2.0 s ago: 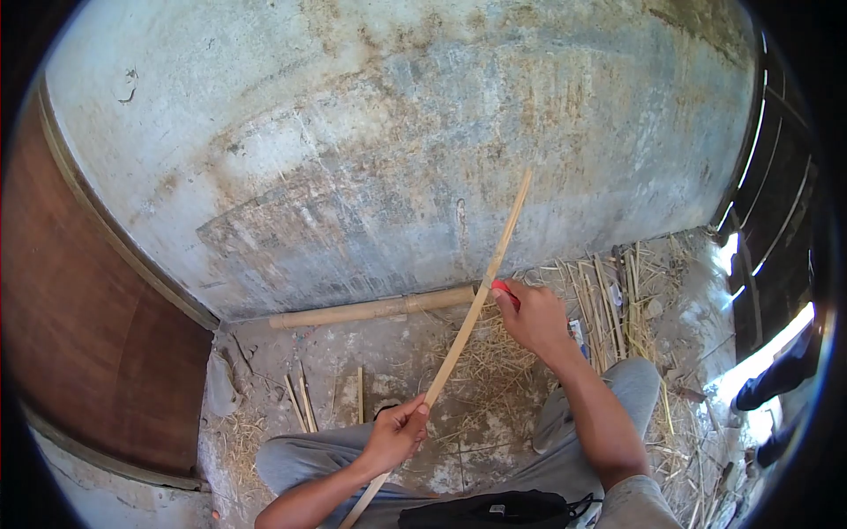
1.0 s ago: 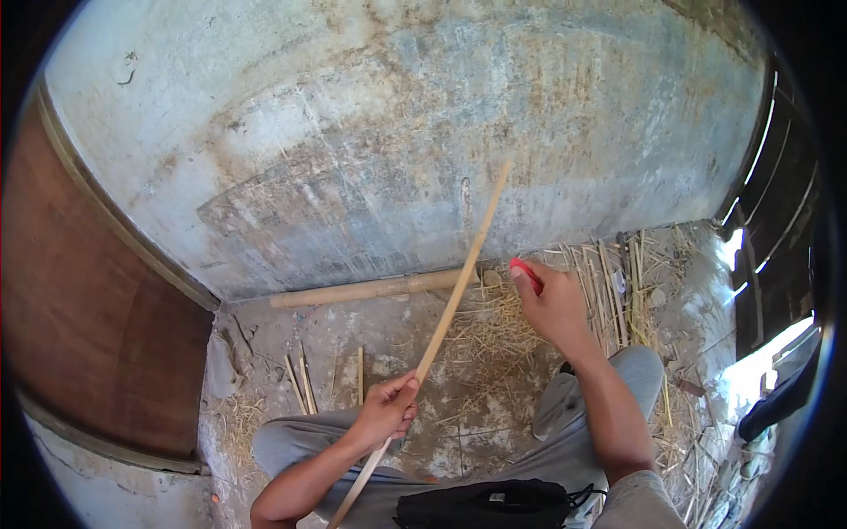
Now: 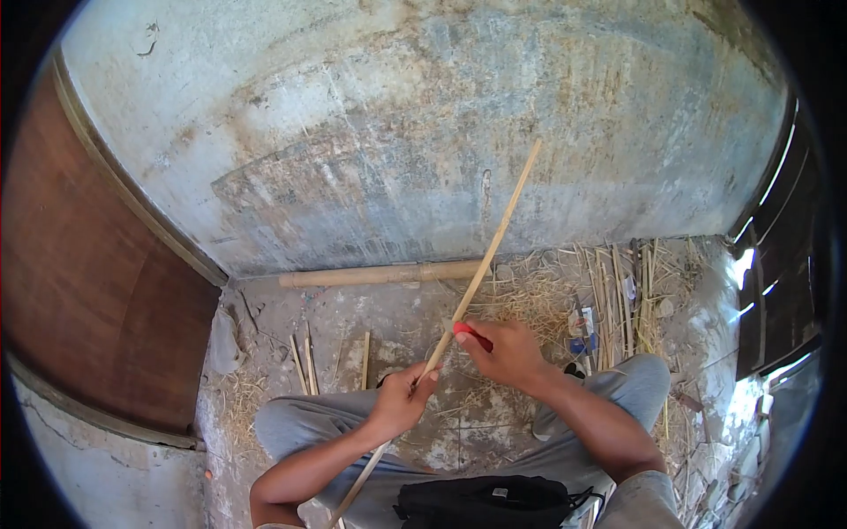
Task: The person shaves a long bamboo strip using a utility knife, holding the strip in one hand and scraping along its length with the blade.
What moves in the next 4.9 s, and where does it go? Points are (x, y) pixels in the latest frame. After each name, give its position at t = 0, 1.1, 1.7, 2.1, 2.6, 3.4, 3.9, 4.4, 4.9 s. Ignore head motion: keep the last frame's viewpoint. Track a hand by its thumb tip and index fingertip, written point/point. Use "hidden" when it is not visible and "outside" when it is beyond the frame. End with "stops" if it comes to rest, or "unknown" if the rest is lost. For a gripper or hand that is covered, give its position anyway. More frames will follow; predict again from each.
long thin bamboo strip: (453, 327) (451, 328) (455, 338) (452, 344) (450, 347) (443, 337) (474, 335) stops
red utility knife: (475, 337) (486, 307) (511, 278) (513, 276) (517, 270) (534, 272) (531, 297) stops
left hand: (436, 375)/(442, 367) (430, 384)/(434, 380) (435, 390)/(437, 389) (437, 385)/(436, 387) (435, 384)/(434, 388) (426, 370)/(440, 379) (448, 390)/(456, 381) stops
right hand: (464, 338)/(465, 327) (476, 308)/(478, 300) (501, 276)/(505, 272) (504, 271)/(509, 268) (508, 270)/(514, 267) (519, 259)/(522, 286) (517, 271)/(510, 277) stops

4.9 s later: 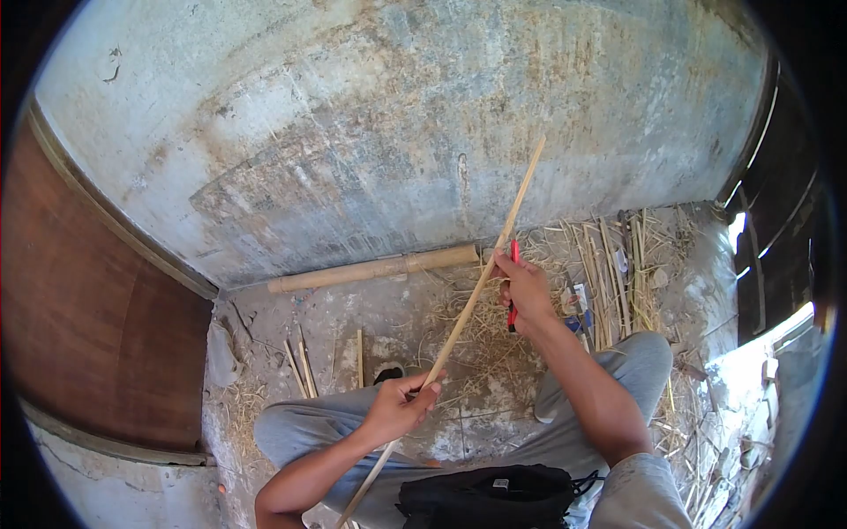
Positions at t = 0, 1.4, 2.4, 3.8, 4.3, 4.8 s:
long thin bamboo strip: (458, 329) (426, 332) (420, 348) (421, 341) (423, 336) (457, 339)
red utility knife: (513, 280) (512, 226) (474, 295) (450, 343) (469, 324) (489, 298)
left hand: (439, 386)/(445, 374) (414, 367)/(430, 368) (410, 368)/(427, 373) (414, 365)/(425, 376) (416, 362)/(431, 372) (434, 381)/(448, 386)
right hand: (499, 252)/(496, 264) (504, 247)/(505, 200) (467, 297)/(467, 286) (440, 347)/(447, 338) (445, 332)/(453, 322) (464, 310)/(467, 315)

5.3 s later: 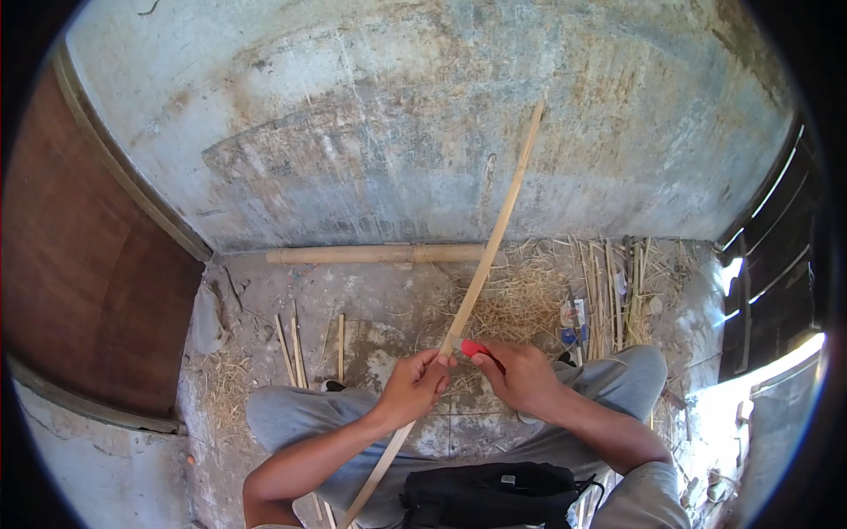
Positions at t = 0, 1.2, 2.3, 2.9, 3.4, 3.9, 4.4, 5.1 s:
long thin bamboo strip: (463, 313) (464, 305) (470, 304) (471, 300) (476, 304) (526, 331) (465, 299) (461, 299)
red utility knife: (484, 354) (488, 345) (484, 345) (486, 343) (500, 327) (596, 247) (504, 314) (484, 342)
left hand: (444, 357)/(456, 366) (445, 356)/(454, 365) (448, 364)/(450, 370) (448, 363)/(453, 369) (451, 368)/(454, 373) (455, 413)/(456, 417) (434, 372)/(442, 378) (431, 360)/(445, 375)
right hand: (478, 360)/(481, 346) (481, 351)/(484, 333) (480, 353)/(488, 334) (481, 350)/(490, 330) (491, 334)/(500, 316) (586, 251)/(585, 247) (502, 310)/(500, 298) (479, 347)/(483, 339)

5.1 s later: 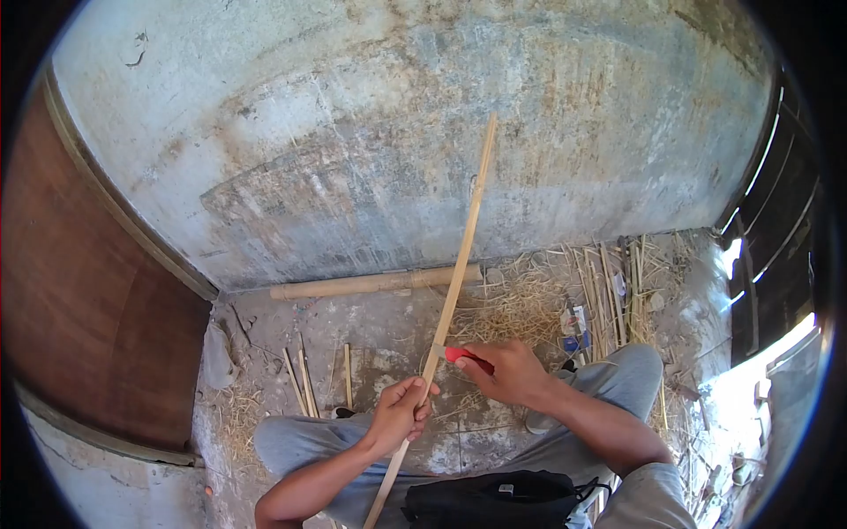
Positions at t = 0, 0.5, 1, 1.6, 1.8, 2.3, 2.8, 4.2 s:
long thin bamboo strip: (445, 320) (439, 325) (474, 332) (457, 330) (462, 333) (475, 336) stops
red utility knife: (468, 358) (464, 359) (525, 280) (518, 275) (515, 281) (520, 280) stops
left hand: (420, 379)/(435, 392) (418, 381)/(428, 398) (433, 398)/(441, 416) (436, 413)/(438, 430) (436, 413)/(438, 436) (446, 424)/(449, 435) (450, 423)/(451, 420) (438, 405)/(443, 410)
right hand: (463, 363)/(468, 355) (461, 364)/(470, 353) (522, 280)/(522, 275) (499, 272)/(495, 278) (508, 256)/(496, 268) (506, 260)/(500, 266) (507, 268)/(500, 275) (500, 270)/(498, 279)

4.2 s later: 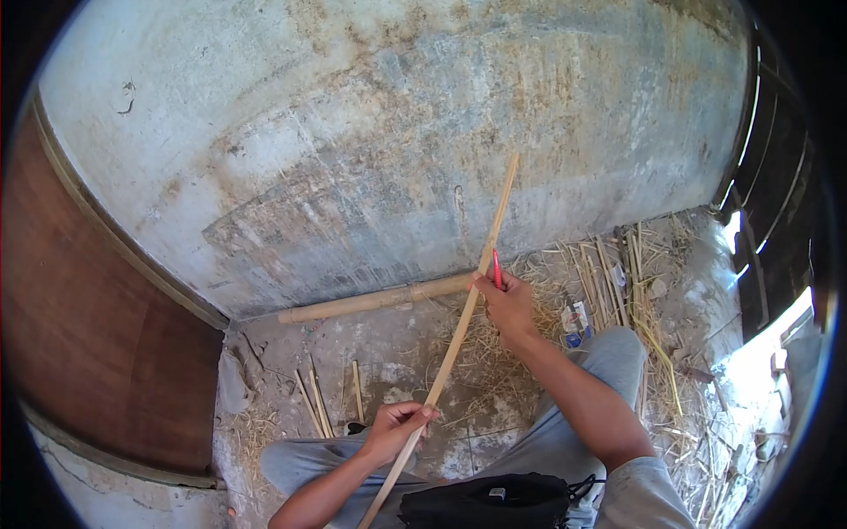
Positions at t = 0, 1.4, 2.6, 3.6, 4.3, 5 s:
long thin bamboo strip: (455, 343) (458, 349) (469, 345) (472, 344) (480, 344) (483, 344)
red utility knife: (499, 279) (502, 280) (520, 282) (523, 276) (493, 392) (471, 419)
left hand: (429, 409)/(436, 414) (430, 412)/(439, 408) (436, 417)/(449, 414) (432, 401)/(447, 408) (435, 424)/(445, 433) (436, 428)/(440, 432)
right hand: (477, 276)/(476, 285) (478, 276)/(482, 283) (496, 271)/(496, 278) (502, 268)/(502, 269) (492, 393)/(490, 379) (467, 422)/(476, 406)

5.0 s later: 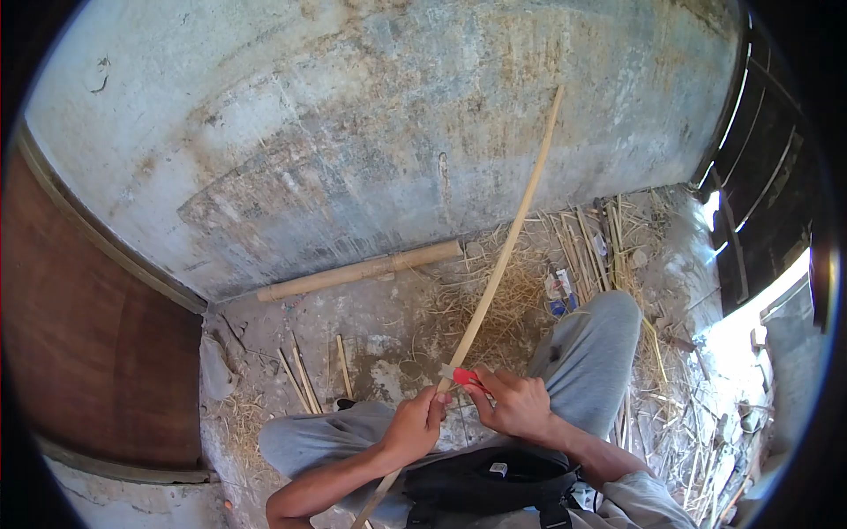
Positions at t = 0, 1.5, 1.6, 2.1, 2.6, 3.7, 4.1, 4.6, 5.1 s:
long thin bamboo strip: (483, 307) (464, 308) (474, 304) (466, 313) (419, 305) (319, 179) (578, 169) (451, 226) (456, 293)
red utility knife: (476, 384) (533, 290) (550, 267) (537, 236) (547, 230) (502, 248) (546, 214) (500, 247) (500, 260)
left hand: (442, 396)/(444, 400) (382, 466)/(397, 476) (382, 472)/(392, 479) (360, 470)/(359, 465) (301, 430)/(290, 419) (261, 370)/(200, 352) (391, 318)/(367, 273) (387, 327)/(372, 317) (379, 422)/(362, 410)
right hand: (473, 386)/(481, 370) (511, 274)/(502, 273) (530, 248)/(520, 251) (510, 224)/(511, 230) (523, 232)/(531, 240) (475, 241)/(476, 231) (530, 184)/(522, 189) (489, 214)/(477, 217) (478, 245)/(470, 253)

